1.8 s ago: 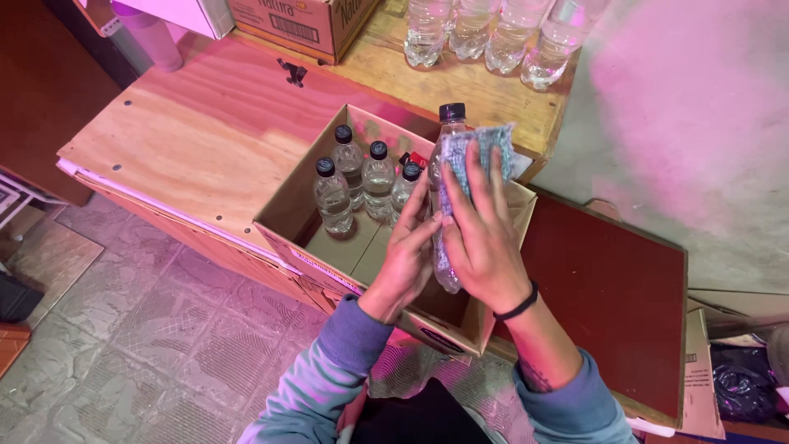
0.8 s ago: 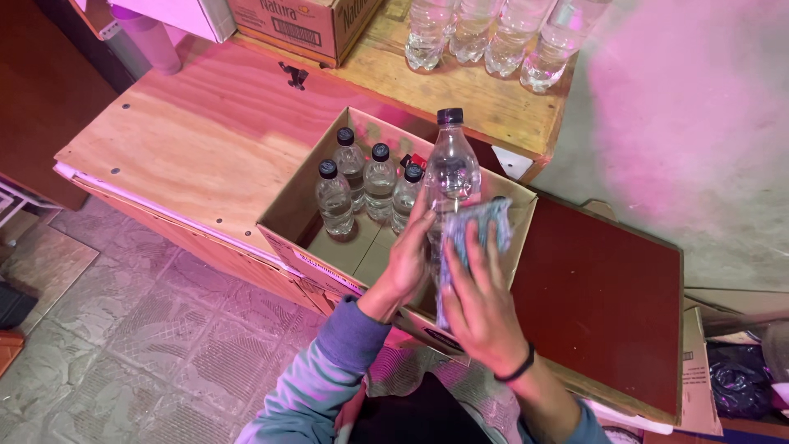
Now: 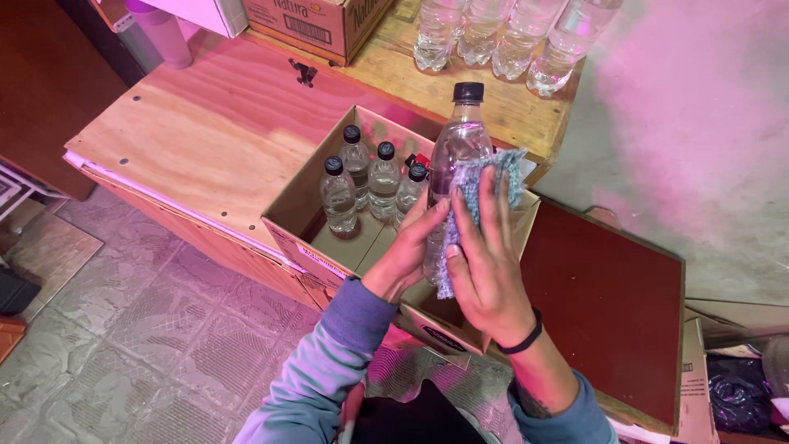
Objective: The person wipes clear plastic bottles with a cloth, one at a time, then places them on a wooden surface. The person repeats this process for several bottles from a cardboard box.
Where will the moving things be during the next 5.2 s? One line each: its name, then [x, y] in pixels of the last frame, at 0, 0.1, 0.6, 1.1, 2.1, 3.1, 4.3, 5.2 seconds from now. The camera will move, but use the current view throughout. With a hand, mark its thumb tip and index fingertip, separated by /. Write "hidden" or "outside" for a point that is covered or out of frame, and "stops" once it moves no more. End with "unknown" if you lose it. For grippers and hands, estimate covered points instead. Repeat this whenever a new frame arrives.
blue-purple knitted cloth: [481, 200] [478, 229] [476, 174] [474, 165] [469, 263] [479, 225] [481, 232] [481, 278]
clear plastic bottle with black cap: [455, 185] [458, 190] [450, 196] [447, 191] [455, 195] [464, 191] [462, 192] [491, 173]
left hand: [448, 200]/[464, 175] [449, 209]/[457, 185] [431, 204]/[428, 164] [441, 207]/[423, 161] [429, 205]/[436, 169] [441, 196]/[456, 178] [434, 196]/[451, 166] [457, 185]/[430, 134]
right hand: [455, 243]/[453, 189] [447, 272]/[447, 223] [445, 211]/[449, 156] [444, 201]/[450, 146] [440, 310]/[435, 262] [446, 271]/[450, 221] [448, 277]/[450, 229] [485, 301]/[470, 262]

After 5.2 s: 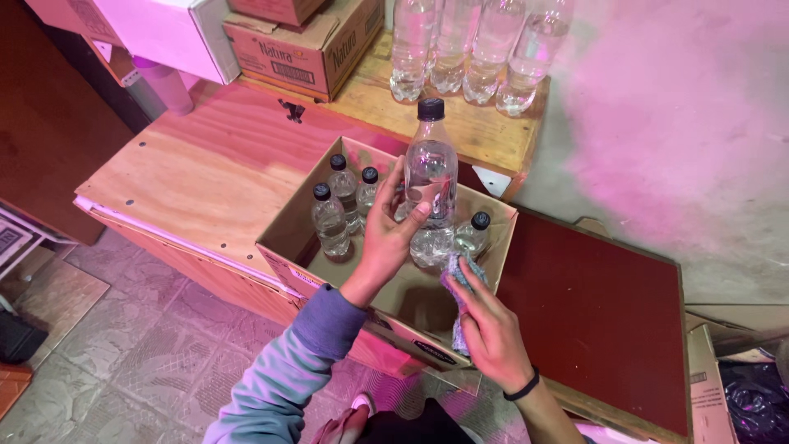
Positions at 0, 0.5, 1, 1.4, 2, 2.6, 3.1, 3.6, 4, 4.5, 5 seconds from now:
blue-purple knitted cloth: [461, 290] [463, 288] [461, 278] [464, 283] [472, 291] [509, 237] [509, 236] [509, 237] [483, 221] [465, 240] [459, 225]
clear plastic bottle with black cap: [432, 185] [455, 57] [451, 36] [451, 37] [441, 69] stops
clear plastic bottle with black cap: [402, 223] [402, 223] [402, 223] [402, 223] [402, 223] [402, 223] [404, 216] [405, 200] [420, 162] [449, 213] [434, 209]
left hand: [428, 203]/[402, 158] [459, 81]/[428, 36] [455, 64]/[426, 28] [459, 78]/[419, 32] [405, 183]/[400, 153] [404, 230]/[396, 182] [401, 233]/[399, 187] [408, 220]/[402, 172] [414, 169]/[416, 132] [421, 212]/[432, 186] [429, 207]/[415, 182]
right hand: [468, 312]/[448, 275] [470, 321]/[445, 284] [474, 321]/[444, 289] [473, 321]/[448, 285] [490, 294]/[478, 263] [508, 260]/[493, 232] [507, 262]/[492, 237] [509, 263]/[494, 237] [480, 263]/[468, 236] [456, 270]/[452, 231] [436, 263]/[428, 219]

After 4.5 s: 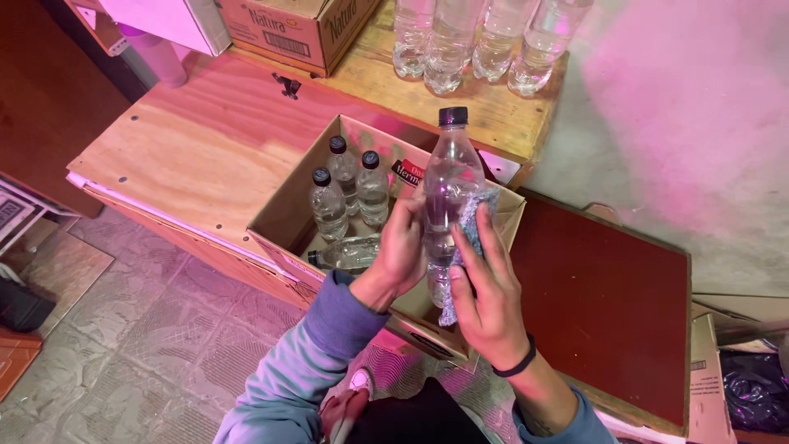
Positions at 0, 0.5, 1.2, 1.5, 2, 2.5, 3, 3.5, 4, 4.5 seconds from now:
blue-purple knitted cloth: [467, 237] [461, 220] [477, 234] [477, 181] [471, 166] [478, 236] [473, 218] [472, 178] [465, 255] [466, 223]
clear plastic bottle with black cap: [451, 203] [434, 201] [449, 210] [452, 210] [449, 208] [456, 194] [451, 200] [440, 202] stops
left hand: [422, 201]/[435, 173] [430, 198]/[417, 168] [432, 212]/[457, 199] [431, 212]/[440, 188] [432, 213]/[436, 183] [447, 212]/[462, 180] [434, 210]/[438, 176] [426, 209]/[427, 175] [440, 210]/[462, 191] [424, 212]/[432, 182]
right hand: [456, 268]/[453, 228] [435, 259]/[427, 212] [439, 269]/[443, 224] [441, 217]/[437, 167] [441, 197]/[437, 150] [446, 281]/[438, 231] [439, 259]/[431, 209] [433, 213]/[436, 161] [432, 299]/[432, 254] [428, 266]/[419, 217]

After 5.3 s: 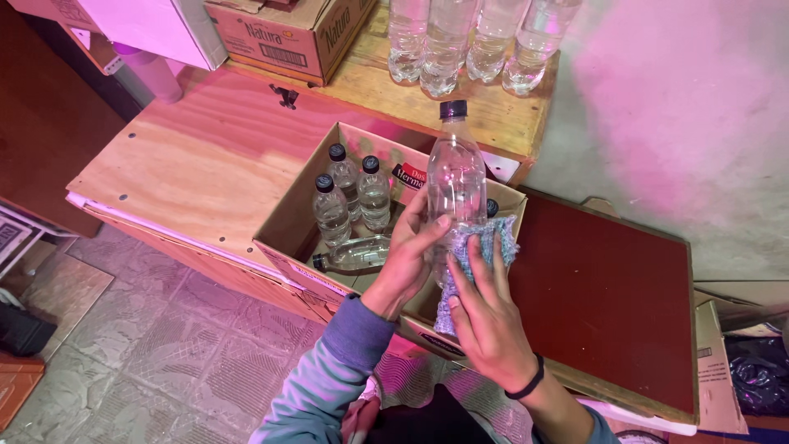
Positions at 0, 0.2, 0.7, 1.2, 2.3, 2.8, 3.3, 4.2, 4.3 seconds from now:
blue-purple knitted cloth: [476, 257] [470, 240] [466, 253] [465, 224] [476, 168] [482, 175] [471, 256] [474, 158] [464, 199]
clear plastic bottle with black cap: [456, 192] [454, 193] [454, 196] [450, 194] [455, 204] [460, 204] [468, 204] [452, 194] [447, 189]
left hand: [451, 221]/[444, 180] [438, 213]/[456, 193] [430, 213]/[427, 176] [436, 214]/[422, 173] [434, 211]/[435, 175] [443, 220]/[441, 185] [451, 230]/[465, 198] [442, 216]/[430, 177] [432, 212]/[423, 176]
right hand: [455, 299]/[451, 256] [437, 284]/[436, 236] [433, 297]/[423, 253] [440, 260]/[434, 214] [447, 202]/[450, 147] [447, 210]/[452, 159] [438, 301]/[442, 258] [444, 193]/[443, 141] [439, 234]/[437, 185]

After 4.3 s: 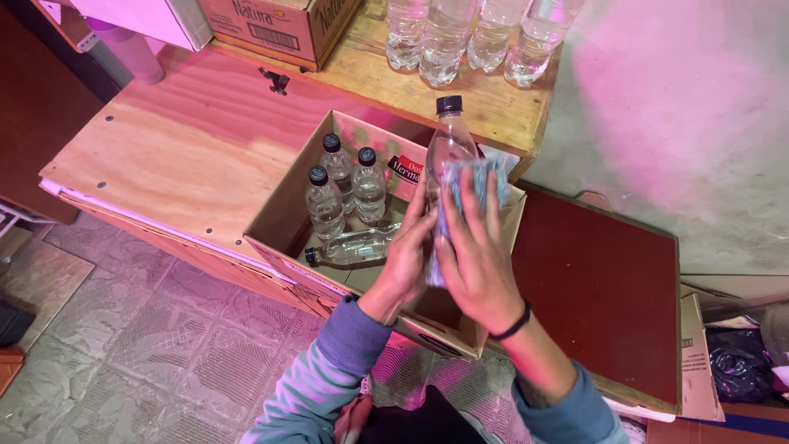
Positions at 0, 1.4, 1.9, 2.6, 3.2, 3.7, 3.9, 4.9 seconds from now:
blue-purple knitted cloth: [469, 200] [466, 257] [467, 257] [475, 291] [473, 293] [476, 293] [478, 294] [474, 230]
clear plastic bottle with black cap: [449, 187] [449, 196] [455, 195] [496, 64] [504, 11] [502, 6] [496, 37] [496, 37]
clear plastic bottle with black cap: [355, 248] [355, 248] [355, 248] [355, 248] [355, 248] [355, 248] [355, 248] [373, 238]
left hand: [432, 211]/[423, 172] [417, 204]/[434, 174] [437, 209]/[423, 165] [491, 97]/[459, 28] [505, 39]/outside [502, 49]/outside [497, 74]/[476, 20] [343, 253]/[334, 242]
right hand: [441, 235]/[441, 185] [427, 307]/[429, 257] [442, 297]/[430, 255] [485, 291]/[467, 258] [488, 298]/[464, 268] [493, 298]/[466, 267] [493, 293]/[471, 263] [481, 232]/[466, 210]

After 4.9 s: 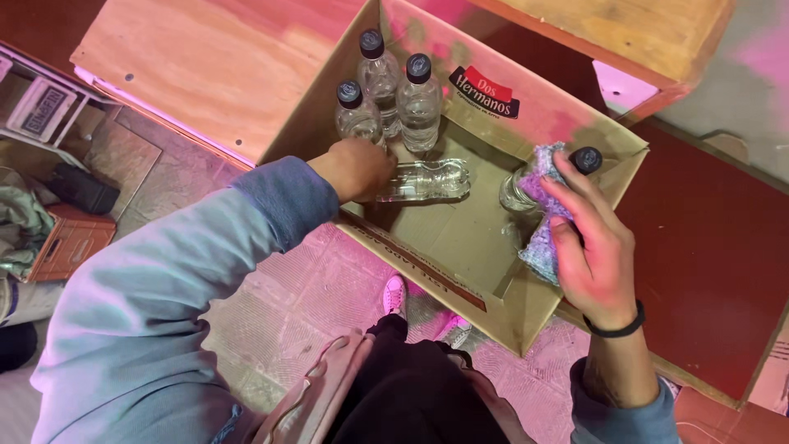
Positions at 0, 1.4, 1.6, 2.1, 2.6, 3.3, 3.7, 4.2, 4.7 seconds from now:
blue-purple knitted cloth: [546, 210] [551, 237] [564, 261] [520, 268] [507, 251] [535, 236] [559, 195] [540, 219] [507, 279]
clear plastic bottle with black cap: [413, 181] [629, 348] [704, 426] outside [501, 364] [505, 324] [517, 292] [529, 338] [514, 373]
left hand: [379, 191]/[370, 176] [516, 189]/[562, 186] [551, 174]/[630, 180] [493, 160]/[514, 100] [478, 138]/[501, 113] [477, 170]/[527, 181] [478, 192]/[514, 180] [498, 206]/[490, 130] [483, 202]/[482, 120]
right hand: [556, 214]/[541, 180] [532, 238]/[575, 166] [547, 248]/[652, 174] [523, 256]/[587, 201] [460, 283]/[464, 231] [485, 278]/[489, 210] [494, 233]/[509, 154] [492, 253]/[501, 195] [457, 320]/[463, 269]

